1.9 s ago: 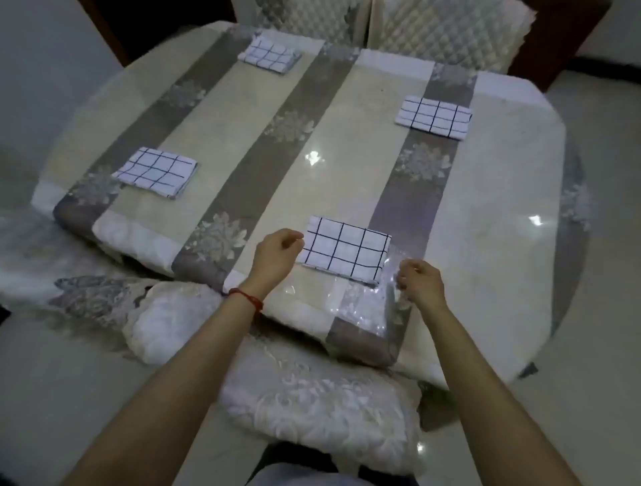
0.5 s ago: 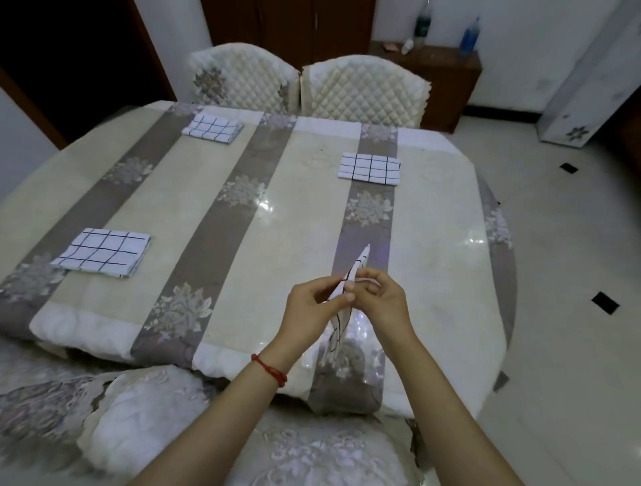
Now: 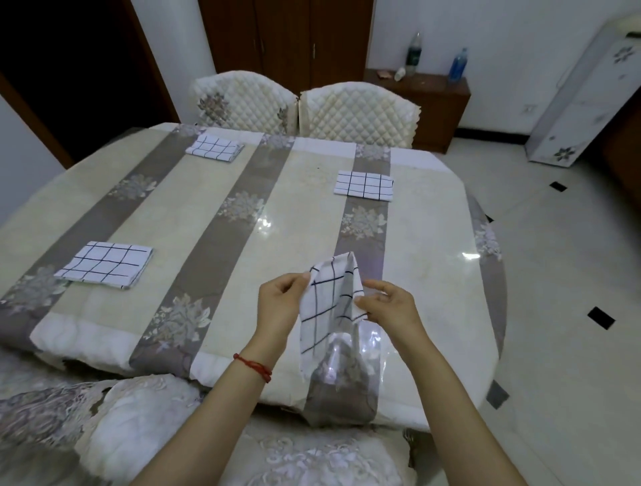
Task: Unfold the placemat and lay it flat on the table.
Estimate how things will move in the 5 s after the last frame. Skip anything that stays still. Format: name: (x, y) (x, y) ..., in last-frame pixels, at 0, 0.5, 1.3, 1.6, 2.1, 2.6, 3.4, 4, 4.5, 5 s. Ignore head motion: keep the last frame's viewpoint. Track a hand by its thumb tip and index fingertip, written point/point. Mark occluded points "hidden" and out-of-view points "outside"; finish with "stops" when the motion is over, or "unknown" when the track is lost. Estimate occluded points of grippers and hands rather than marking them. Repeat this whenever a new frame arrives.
white grid-patterned cloth placemat: (329, 304) (323, 307) (335, 297) (343, 301) (354, 298) (324, 301) (315, 318) (325, 264) (312, 196) (303, 171)
left hand: (309, 273)/(318, 281) (295, 247)/(297, 276) (319, 251)/(334, 243) (352, 313)/(347, 278) (337, 298)/(337, 290) (267, 256)/(271, 263) (286, 214)/(289, 222) (276, 263)/(270, 274) (237, 152)/(241, 151) (240, 182)/(246, 180)
right hand: (354, 297)/(357, 284) (377, 259)/(382, 247) (340, 270)/(338, 295) (356, 265)/(351, 286) (355, 251)/(361, 277) (373, 269)/(393, 282) (331, 241)/(345, 194) (329, 158)/(337, 166) (399, 94)/(392, 96) (417, 176)/(407, 162)

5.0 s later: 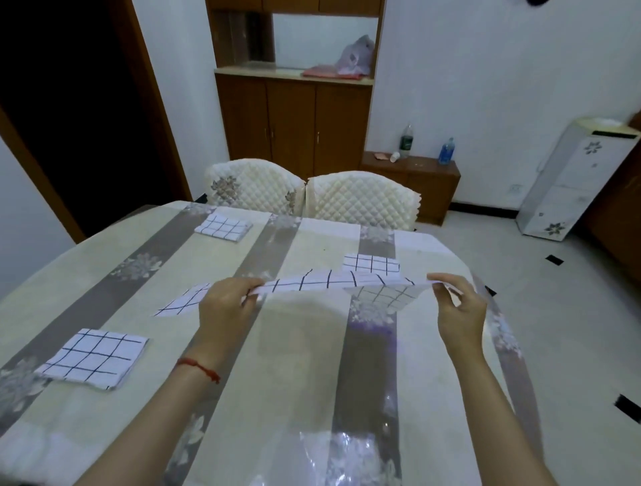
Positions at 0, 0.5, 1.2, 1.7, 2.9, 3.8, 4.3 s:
white grid-patterned cloth placemat: (320, 282) (311, 348) (312, 376) stops
left hand: (253, 286)/(259, 282) (260, 411)/(265, 412) (299, 378)/(298, 365) (310, 369)/(301, 349) (312, 372)/(304, 346) (309, 355)/(300, 338) (260, 372)/(246, 352)
right hand: (435, 284)/(425, 273) (437, 428)/(403, 396) (357, 367)/(359, 356) (340, 372)/(352, 350) (354, 391)/(371, 376) (334, 385)/(345, 364) (333, 384)/(343, 361)

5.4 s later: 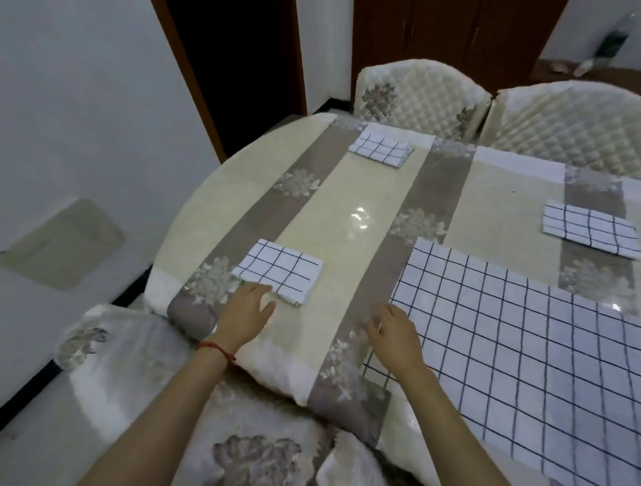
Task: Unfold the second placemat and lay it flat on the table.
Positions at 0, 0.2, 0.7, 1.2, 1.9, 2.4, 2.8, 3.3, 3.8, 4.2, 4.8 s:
white grid-patterned cloth placemat: (279, 271) (279, 271) (279, 274) (275, 262) (258, 235) (296, 241) (306, 261) (271, 259) (257, 268) (286, 275) (284, 238)
left hand: (272, 302)/(268, 287) (243, 275)/(239, 266) (249, 268)/(250, 259) (243, 237)/(244, 239) (250, 174)/(240, 179) (235, 186)/(236, 204) (245, 219)/(245, 225) (278, 222)/(273, 231) (217, 207)/(212, 212) (296, 228)/(293, 227) (234, 167)/(236, 186)
right hand: (368, 317)/(372, 311) (327, 293)/(335, 282) (303, 281)/(311, 269) (313, 277)/(314, 271) (293, 243)/(298, 246) (347, 212)/(362, 226) (360, 234)/(379, 229) (265, 245)/(273, 237) (342, 230)/(338, 237) (283, 223)/(282, 223) (345, 208)/(352, 228)

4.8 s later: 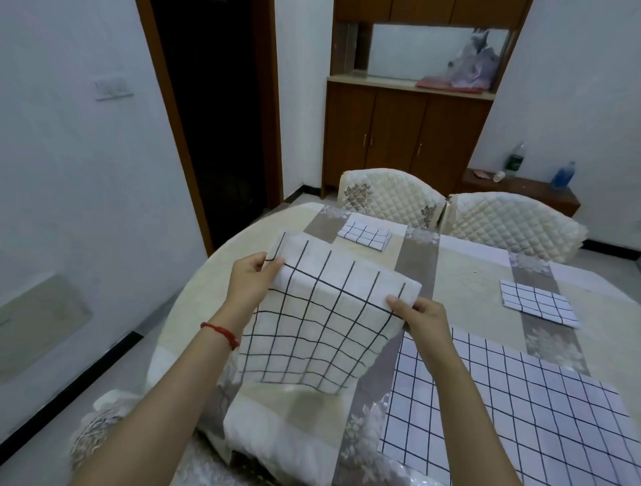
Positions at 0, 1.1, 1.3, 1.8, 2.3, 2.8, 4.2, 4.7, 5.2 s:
white grid-patterned cloth placemat: (322, 316) (328, 359) (331, 344) (316, 317) (299, 254) (301, 218) (292, 317) (286, 330) (286, 332)
left hand: (282, 257)/(279, 271) (331, 277)/(340, 281) (300, 271)/(309, 275) (232, 241)/(236, 242) (234, 181)/(237, 181) (225, 202)/(225, 201) (198, 331)/(196, 321) (181, 345)/(181, 341) (182, 342)/(180, 337)
right hand: (380, 291)/(381, 307) (341, 276)/(337, 282) (372, 271)/(368, 275) (420, 254)/(414, 263) (408, 206)/(405, 206) (411, 264)/(406, 261) (364, 398)/(371, 394) (367, 414)/(376, 411) (367, 416)/(375, 416)

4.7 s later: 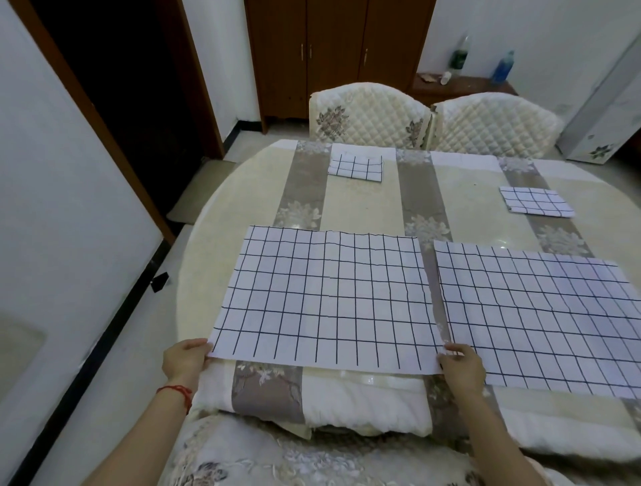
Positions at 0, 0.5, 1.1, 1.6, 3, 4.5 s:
left hand: (212, 347)/(208, 342) (214, 344)/(206, 338) (336, 288)/(331, 286) (337, 291)/(328, 279) (348, 265)/(348, 250) (264, 307)/(253, 287)
right hand: (442, 353)/(446, 347) (444, 355)/(448, 352) (344, 298)/(346, 290) (334, 259)/(338, 245) (348, 279)/(353, 261) (324, 283)/(328, 266)

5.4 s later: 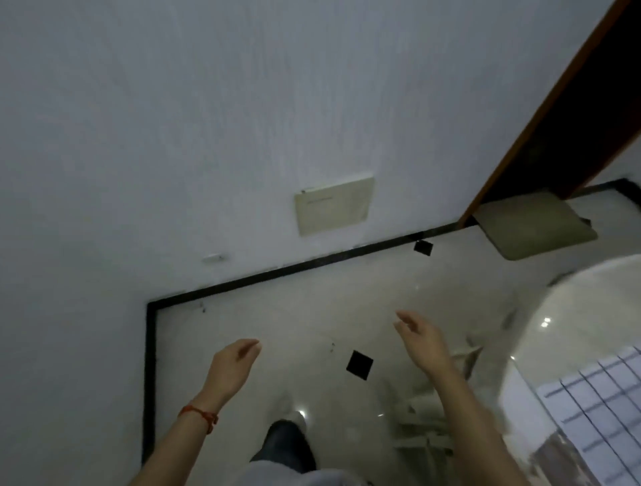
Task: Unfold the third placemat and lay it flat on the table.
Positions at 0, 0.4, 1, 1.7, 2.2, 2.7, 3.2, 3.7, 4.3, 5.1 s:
left hand: (258, 346)/(260, 342) (261, 299)/(264, 303) (321, 222)/(320, 227) (451, 168)/(450, 169) (500, 164)/(500, 163) (605, 153)/(601, 156) outside outside outside outside
right hand: (397, 322)/(395, 314) (390, 325)/(391, 325) (429, 249)/(428, 254) (484, 255)/(475, 255) (592, 227)/(585, 228) outside outside outside outside outside

